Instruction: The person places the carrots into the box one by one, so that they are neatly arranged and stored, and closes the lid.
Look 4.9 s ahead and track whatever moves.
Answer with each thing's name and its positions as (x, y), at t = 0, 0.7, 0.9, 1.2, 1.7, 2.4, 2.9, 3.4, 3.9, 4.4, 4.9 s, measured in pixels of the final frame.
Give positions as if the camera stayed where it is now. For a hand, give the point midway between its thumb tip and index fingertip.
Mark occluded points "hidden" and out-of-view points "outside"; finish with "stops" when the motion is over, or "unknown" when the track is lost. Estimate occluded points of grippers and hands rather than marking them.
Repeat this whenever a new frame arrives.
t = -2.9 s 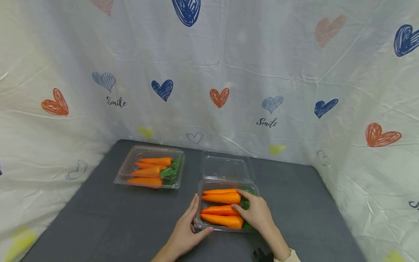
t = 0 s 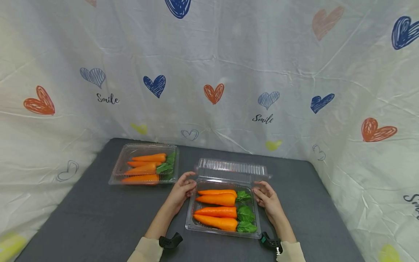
clear plastic clamshell box of carrots: (224, 206) (223, 208) (223, 209) (223, 210) (225, 216) (227, 212) (228, 208) (227, 207) (228, 206) (234, 204) (274, 193)
left hand: (194, 179) (194, 183) (193, 187) (194, 191) (192, 209) (195, 219) (195, 220) (195, 220) (194, 207) (209, 210) (248, 197)
right hand: (252, 186) (254, 191) (253, 193) (254, 200) (259, 219) (261, 226) (260, 226) (259, 224) (261, 216) (260, 216) (296, 207)

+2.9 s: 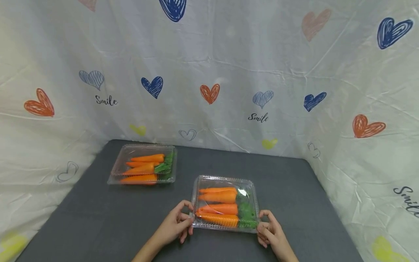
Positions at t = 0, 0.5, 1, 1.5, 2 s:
clear plastic clamshell box of carrots: (225, 205) (224, 203) (226, 203) (231, 201) (270, 189)
left hand: (193, 217) (193, 217) (192, 205) (207, 207) (245, 194)
right hand: (256, 221) (256, 220) (258, 213) (257, 212) (292, 203)

